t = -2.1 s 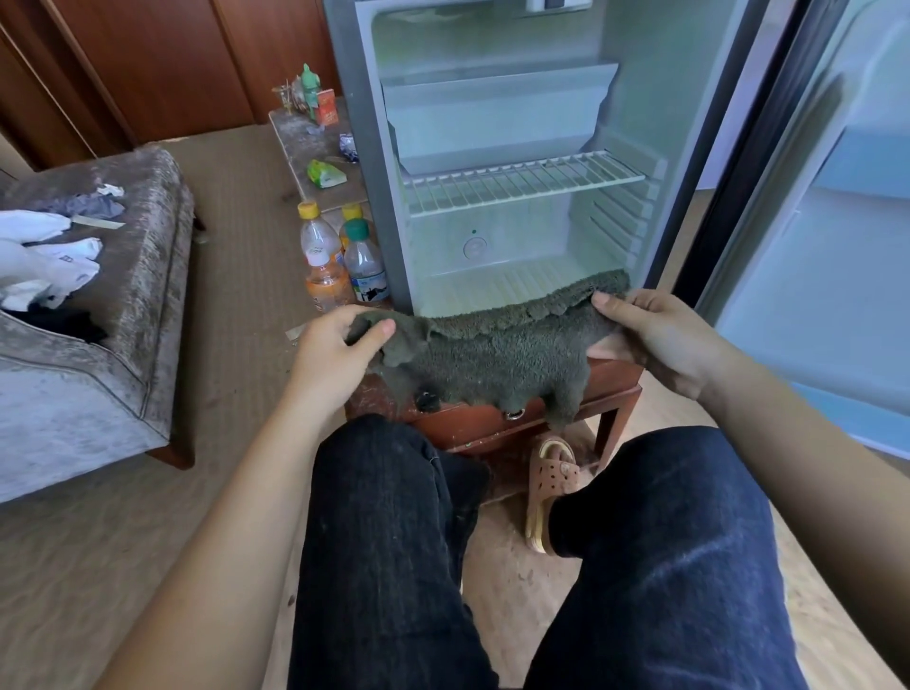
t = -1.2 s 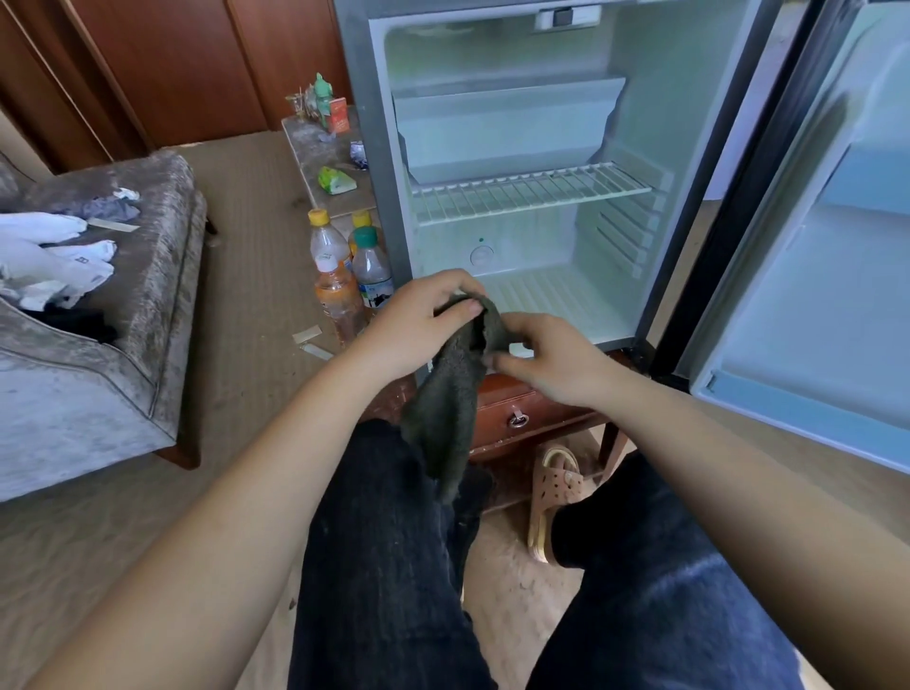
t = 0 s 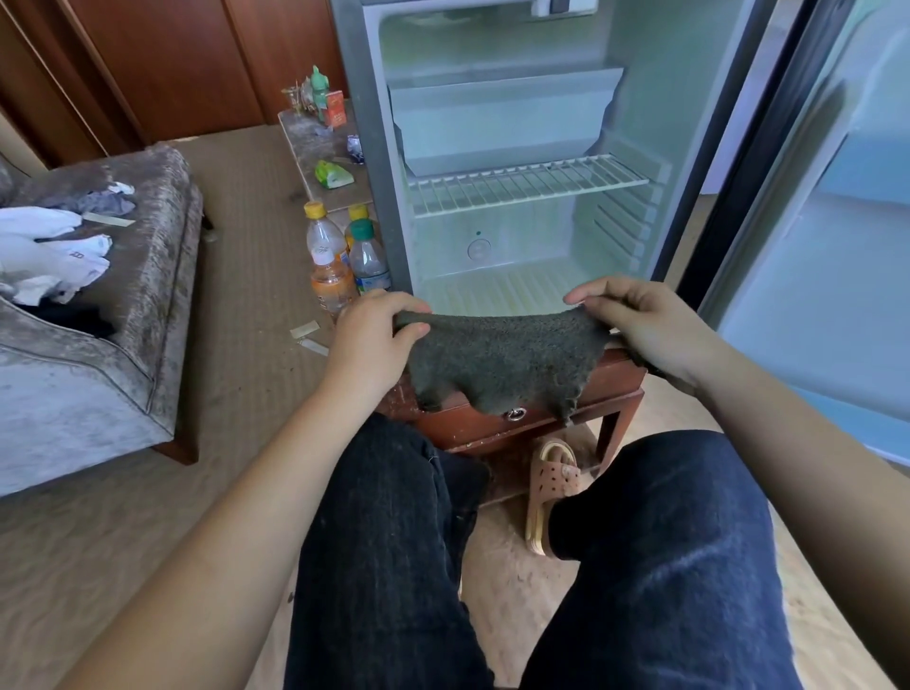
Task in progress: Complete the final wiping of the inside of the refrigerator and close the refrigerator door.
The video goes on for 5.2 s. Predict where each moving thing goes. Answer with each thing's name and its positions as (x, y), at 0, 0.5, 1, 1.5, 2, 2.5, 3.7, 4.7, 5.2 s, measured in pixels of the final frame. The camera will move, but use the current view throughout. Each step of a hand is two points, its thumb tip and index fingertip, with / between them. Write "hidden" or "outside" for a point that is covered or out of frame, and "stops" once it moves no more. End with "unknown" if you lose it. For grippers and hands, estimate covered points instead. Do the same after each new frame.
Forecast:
dark green cleaning cloth: (500, 360) (481, 352) (485, 372) (484, 372) (487, 375) (476, 177) (490, 47) outside outside
mini refrigerator door: (825, 249) (825, 249) (825, 249) (825, 249) (825, 249) (825, 249) outside (484, 160) hidden
left hand: (421, 319)/(428, 306) (403, 297)/(395, 287) (417, 353)/(433, 337) (420, 352)/(414, 357) (457, 322)/(459, 343) (459, 190)/(471, 167) (473, 22)/(465, 28) outside outside
right hand: (580, 306)/(567, 305) (568, 296)/(561, 297) (550, 341)/(547, 313) (562, 337)/(573, 346) (510, 323)/(512, 341) (511, 186)/(494, 175) outside (279, 386)/(300, 408) (286, 258)/(299, 273)

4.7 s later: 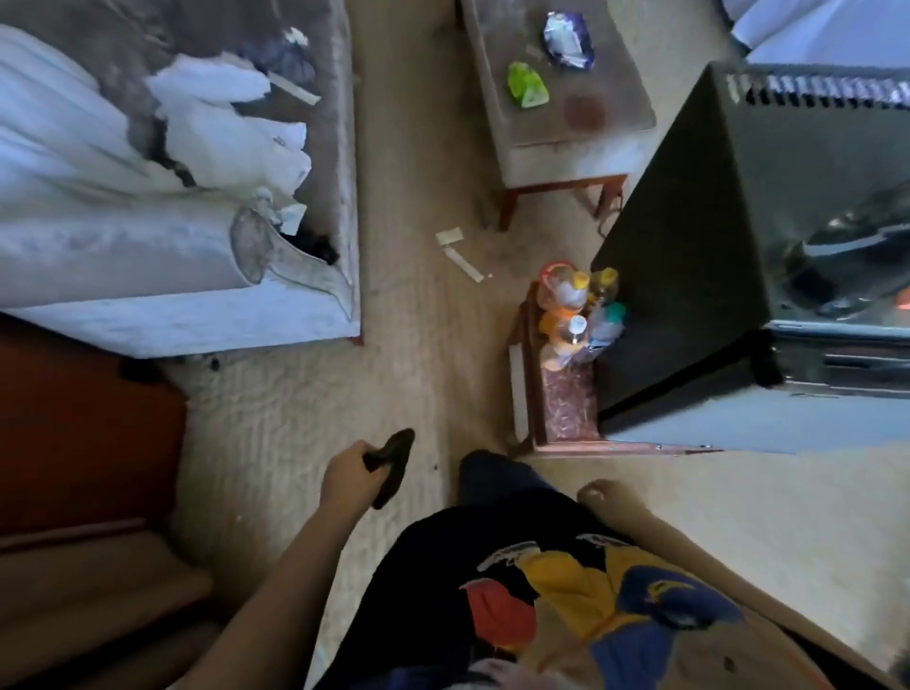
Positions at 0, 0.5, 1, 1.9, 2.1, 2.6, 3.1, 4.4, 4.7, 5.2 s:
dark green cleaning cloth: (392, 464) (352, 357) (402, 163) (504, 141) (490, 156) (507, 224) (499, 252) (528, 229) (516, 226) (503, 227)
pink drink cup with red lid: (553, 279) (553, 279) (553, 279) (553, 279) (553, 279) (553, 279) (526, 274) (558, 263) (569, 269) (569, 269)
left hand: (387, 463)/(381, 466) (347, 361)/(339, 365) (399, 164)/(388, 163) (501, 134)/(503, 137) (488, 151)/(494, 154) (501, 223)/(503, 221) (495, 250)/(497, 250) (527, 226)/(532, 227) (516, 223)/(518, 223) (503, 227)/(505, 225)
right hand: (582, 492)/(582, 496) (555, 332)/(557, 341) (570, 242)/(574, 245) (533, 219)/(544, 227) (533, 234)/(544, 240) (526, 274)/(530, 294) (514, 299)/(516, 318) (544, 273)/(552, 297) (536, 282)/(536, 307) (514, 273)/(523, 282)

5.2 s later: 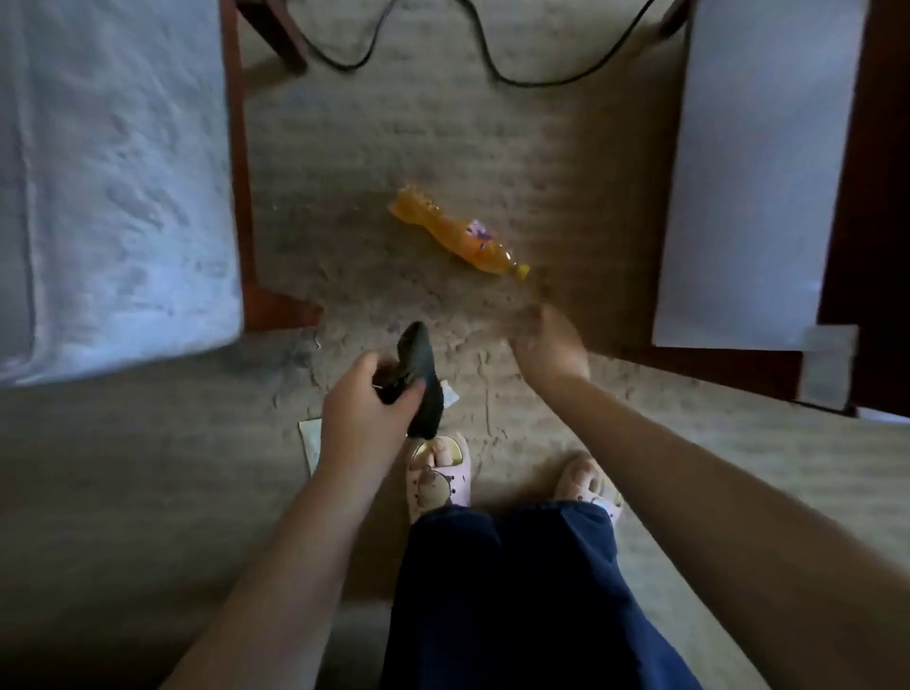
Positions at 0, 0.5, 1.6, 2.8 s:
dark green cleaning cloth: (415, 380) (413, 360) hidden hidden
right hand: (513, 337)/(528, 313) (496, 284)/(510, 282) unknown

